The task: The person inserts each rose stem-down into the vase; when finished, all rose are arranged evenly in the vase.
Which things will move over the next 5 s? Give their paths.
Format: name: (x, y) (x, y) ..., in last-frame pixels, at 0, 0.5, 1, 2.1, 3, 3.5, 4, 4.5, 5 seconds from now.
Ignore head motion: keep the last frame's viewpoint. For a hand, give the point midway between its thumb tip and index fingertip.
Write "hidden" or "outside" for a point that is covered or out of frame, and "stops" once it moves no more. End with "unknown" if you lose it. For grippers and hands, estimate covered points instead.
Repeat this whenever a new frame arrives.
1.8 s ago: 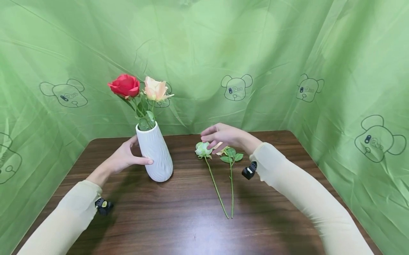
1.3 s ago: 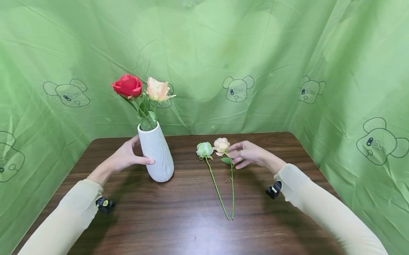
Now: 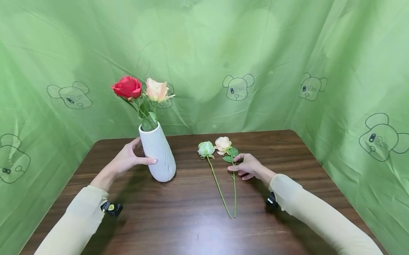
peach rose with leafy stem: (233, 169) (234, 168) (235, 168) (234, 167) (231, 167) (232, 163) (230, 151) (230, 141) (228, 134)
right hand: (231, 166) (232, 167) (232, 167) (232, 167) (229, 163) (228, 156) (228, 146) (228, 137) (227, 131)

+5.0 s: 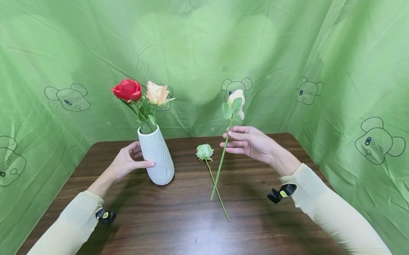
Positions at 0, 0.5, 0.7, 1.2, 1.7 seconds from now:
peach rose with leafy stem: (228, 137) (222, 124) (220, 118) (214, 109) (205, 99)
right hand: (226, 134) (223, 122) (222, 116) (216, 108) (205, 98)

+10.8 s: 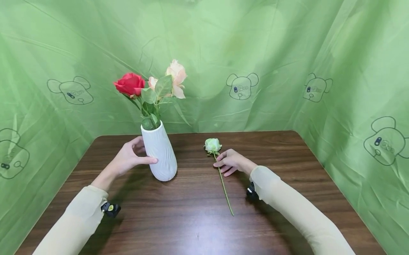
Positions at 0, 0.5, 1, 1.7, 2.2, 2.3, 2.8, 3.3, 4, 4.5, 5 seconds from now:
pale green rose: (219, 169) (223, 164) (226, 154) (224, 140) (222, 135) (222, 135) (220, 124) (214, 120) (204, 116) (202, 105) (203, 103)
right hand: (214, 165) (218, 156) (222, 146) (227, 132) (230, 130) (230, 130) (230, 117) (226, 107) (214, 106) (210, 97) (210, 95)

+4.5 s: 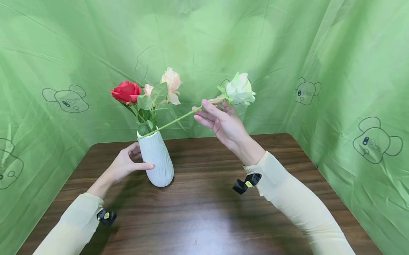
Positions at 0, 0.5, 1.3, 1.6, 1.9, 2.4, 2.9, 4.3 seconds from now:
pale green rose: (196, 110) (197, 108) (186, 110) (185, 108) (181, 108) (176, 108) (170, 110) (148, 131)
right hand: (204, 102) (204, 100) (196, 103) (195, 100) (188, 99) (181, 99) (174, 102) (159, 126)

